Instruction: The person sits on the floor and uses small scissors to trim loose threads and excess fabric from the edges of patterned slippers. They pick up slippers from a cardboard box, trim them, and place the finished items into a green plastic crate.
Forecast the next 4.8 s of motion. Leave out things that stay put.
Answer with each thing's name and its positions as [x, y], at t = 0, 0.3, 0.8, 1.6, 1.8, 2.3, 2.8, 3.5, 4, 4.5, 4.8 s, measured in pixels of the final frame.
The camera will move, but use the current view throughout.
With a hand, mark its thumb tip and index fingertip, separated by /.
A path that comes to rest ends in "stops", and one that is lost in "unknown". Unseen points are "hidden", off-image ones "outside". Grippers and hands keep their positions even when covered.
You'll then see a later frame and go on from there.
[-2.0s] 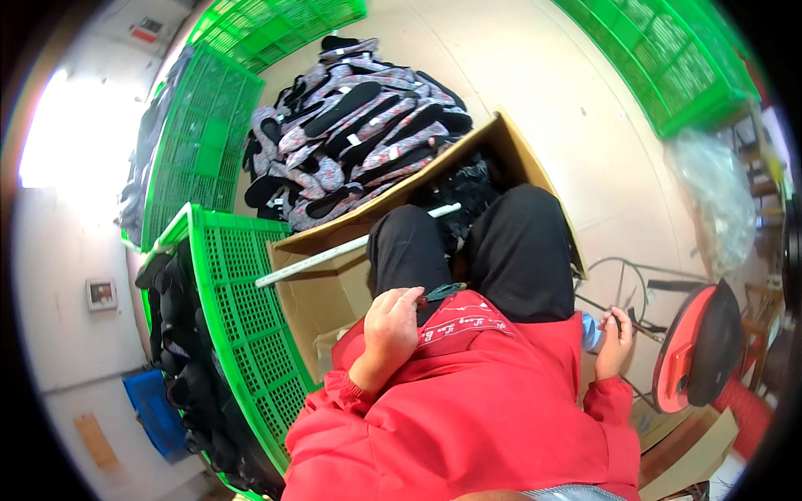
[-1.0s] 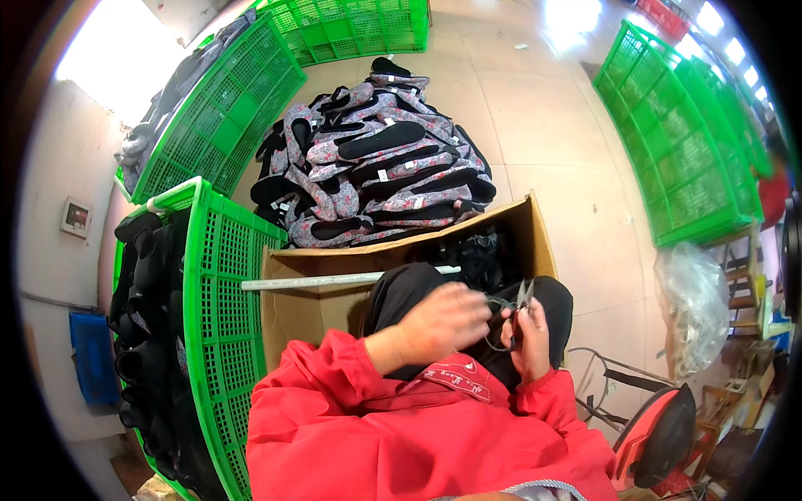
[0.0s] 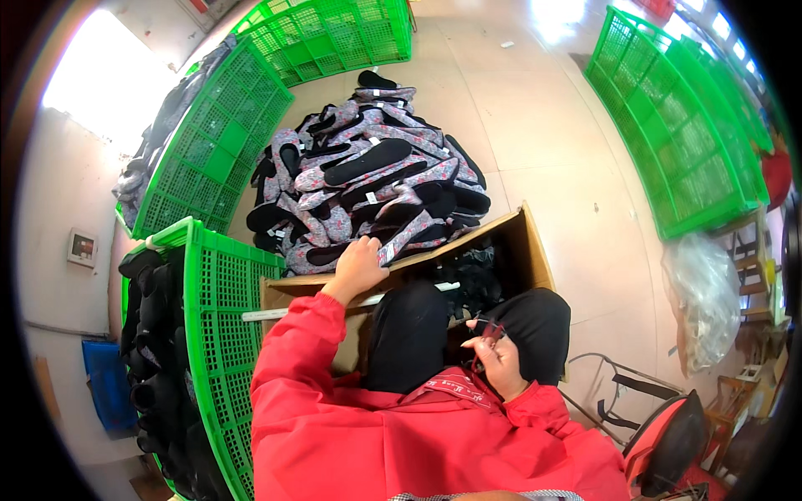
small scissors: [489, 333] [504, 330] [472, 348] [467, 356] [467, 355] [468, 353] [475, 352] [447, 392] [444, 387] [437, 393] [436, 378]
floral slipper with black sole: [403, 230] [360, 270] [396, 384] [403, 400] [404, 397] [407, 392] [407, 389] [391, 399] [380, 393] stops
left hand: [384, 269]/[377, 250] [354, 324]/[338, 301] [376, 436]/[368, 424] [434, 393]/[445, 382] [435, 389]/[443, 382] [424, 360]/[420, 359] [425, 348]/[421, 351] [418, 371]/[415, 361] [414, 386]/[413, 377] [410, 378]/[402, 367] [414, 380]/[405, 367]
right hand: [479, 343]/[467, 346] [490, 342]/[485, 331] [454, 355]/[450, 346] [449, 365]/[449, 353] [449, 365]/[449, 353] [447, 365]/[447, 353] [455, 360]/[454, 348] [458, 397]/[450, 399] [451, 393]/[443, 392] [445, 394]/[439, 394] [445, 381]/[444, 387]

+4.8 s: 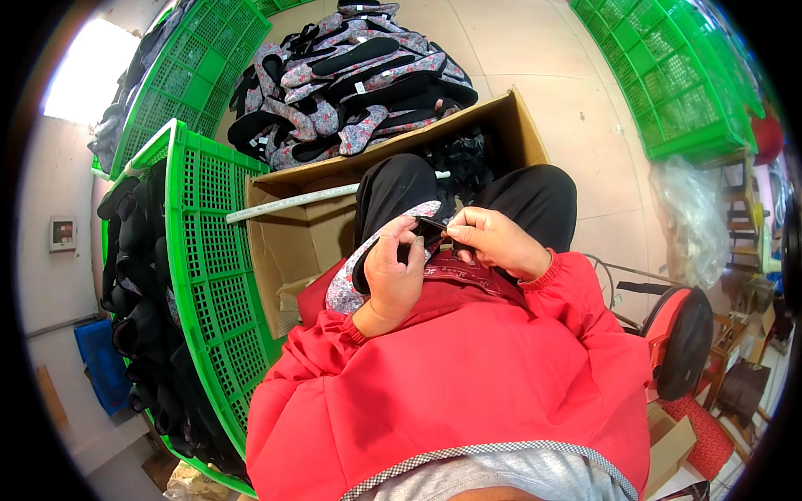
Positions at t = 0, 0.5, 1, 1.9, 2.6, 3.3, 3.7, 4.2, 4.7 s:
small scissors: [442, 228] [444, 231] [444, 229] [473, 217] [484, 201] [489, 202] [472, 220] [464, 216] [461, 213]
floral slipper with black sole: [377, 256] [376, 256] [375, 255] [407, 257] [411, 249] stops
left hand: [417, 239]/[408, 219] [422, 240]/[416, 222] [424, 241]/[418, 223] [440, 198]/[441, 178] [444, 169]/[443, 157] [450, 205]/[441, 211] [456, 193]/[452, 200] stops
right hand: [453, 229]/[452, 239] [453, 234]/[457, 244] [453, 234]/[459, 242] [460, 236]/[460, 221] [458, 203]/[457, 206] [496, 202]/[479, 210] [480, 225]/[471, 229] [471, 218]/[474, 227] [470, 214]/[470, 224]

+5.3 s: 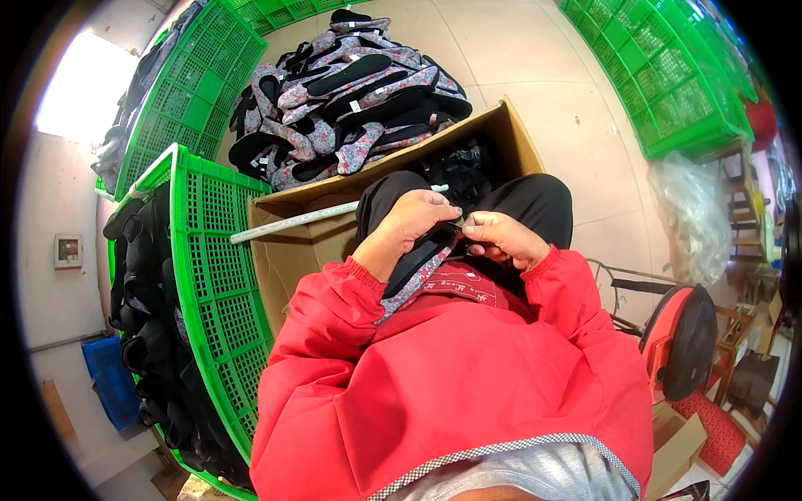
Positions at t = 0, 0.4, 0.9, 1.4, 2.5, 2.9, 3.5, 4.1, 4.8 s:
small scissors: [457, 225] [459, 228] [465, 232] [452, 245] [448, 243] [453, 240] [452, 230] [439, 158] [428, 180]
floral slipper with black sole: [417, 266] [419, 262] [411, 267] [407, 260] [401, 262] [400, 262] [408, 259] [423, 238] [426, 247]
left hand: [457, 210]/[454, 218] [455, 206]/[453, 210] [432, 228]/[444, 201] [430, 231]/[438, 222] [431, 231]/[436, 223] [434, 232]/[437, 223] [410, 239]/[412, 212] [405, 212]/[398, 171] [400, 222]/[403, 180]
right hand: [465, 228]/[467, 237] [470, 229]/[469, 238] [475, 239]/[463, 241] [455, 254]/[452, 244] [444, 254]/[449, 243] [456, 242]/[456, 236] [431, 243]/[451, 216] [434, 174]/[438, 150] [443, 203]/[431, 185]

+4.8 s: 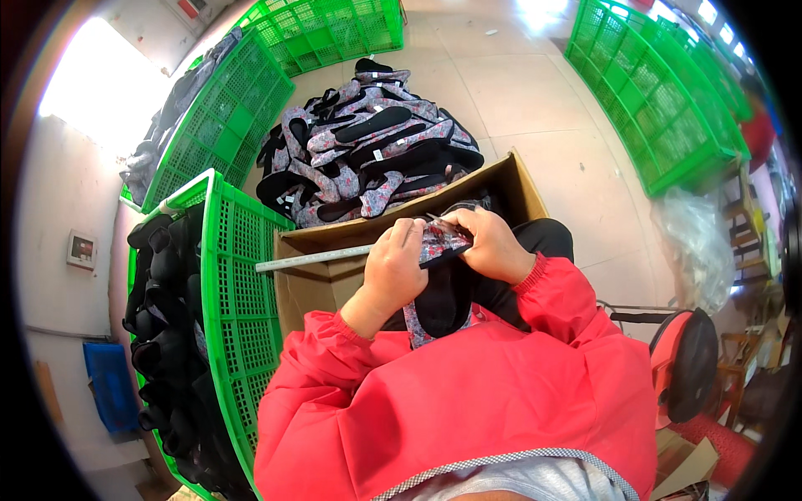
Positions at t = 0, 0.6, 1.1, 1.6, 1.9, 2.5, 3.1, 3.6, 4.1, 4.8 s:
small scissors: [442, 223] [450, 257] [464, 254] [475, 253] [490, 253] [481, 265] [481, 266] [481, 264] [483, 264] [481, 256]
floral slipper with black sole: [440, 281] [429, 303] [434, 282] [391, 248] [408, 261] [405, 272] stops
left hand: [417, 259]/[422, 221] [409, 280]/[425, 277] [404, 266]/[427, 254] [332, 250]/[347, 232] [325, 258]/[322, 248] [437, 267]/[439, 258] [443, 247]/[438, 248] [452, 270]/[452, 261] [456, 271]/[457, 266] [451, 256]/[446, 252]
right hand: [455, 243]/[445, 227] [443, 279]/[430, 270] [434, 264]/[426, 262] [455, 261]/[455, 245] [460, 265]/[469, 252] [454, 283]/[460, 266] [455, 283]/[457, 265] [456, 280]/[459, 264] [456, 281]/[460, 266] [485, 250]/[475, 244]

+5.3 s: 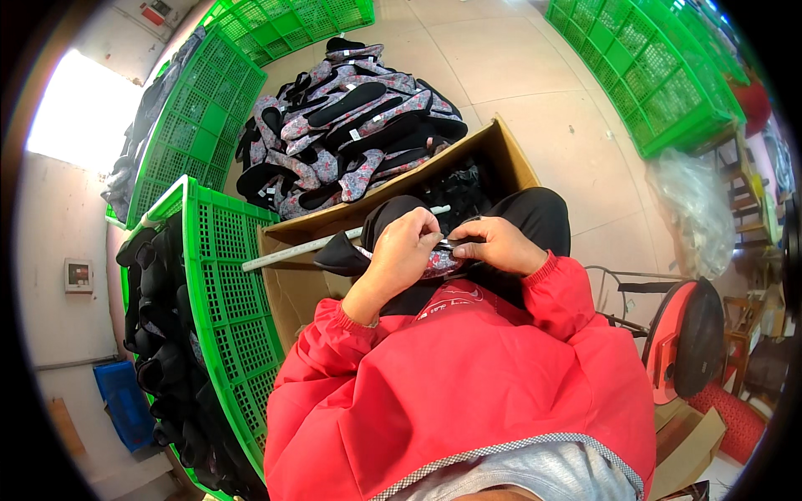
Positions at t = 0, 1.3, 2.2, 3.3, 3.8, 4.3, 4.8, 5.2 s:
small scissors: [456, 243] [484, 221] [479, 223] [477, 220] [446, 241] stops
floral slipper with black sole: [392, 258] [410, 233] [402, 261] stops
left hand: [436, 234]/[430, 232] [398, 207]/[397, 196] [416, 257]/[415, 234] [420, 234]/[415, 234] [424, 235]/[418, 234] stops
right hand: [456, 254]/[452, 244] [467, 227]/[457, 227] [469, 226]/[461, 226] [479, 222]/[473, 216] [452, 253]/[452, 243] stops

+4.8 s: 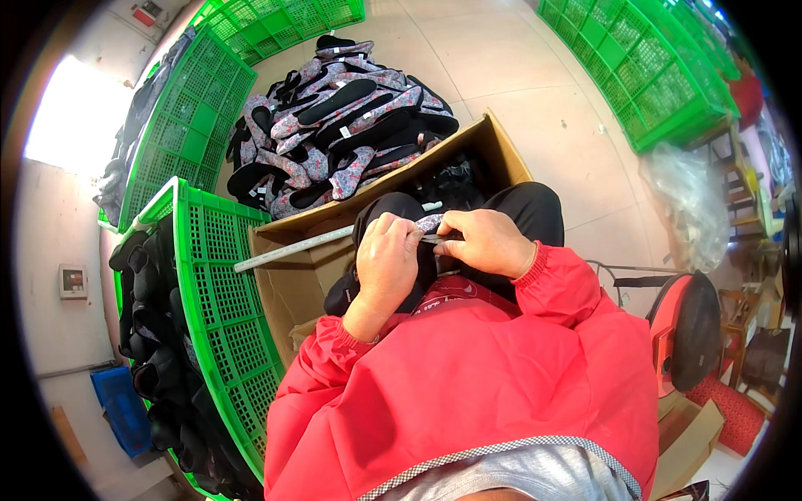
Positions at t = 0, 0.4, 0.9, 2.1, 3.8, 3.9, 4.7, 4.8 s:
small scissors: [435, 239] [435, 239] [476, 234] hidden [415, 275] stops
floral slipper with black sole: [396, 262] [395, 263] [404, 270] [464, 209] [408, 244] stops
left hand: [418, 233]/[412, 234] [418, 233]/[411, 234] [421, 261]/[417, 264] [450, 214]/[459, 206] [413, 226]/[409, 216] [413, 224]/[410, 218] [410, 184]/[413, 177] [375, 193]/[378, 189]
right hand: [440, 247]/[448, 236] [440, 247]/[447, 237] [469, 228]/[459, 241] [499, 238]/[505, 211] [409, 294]/[410, 275] stops

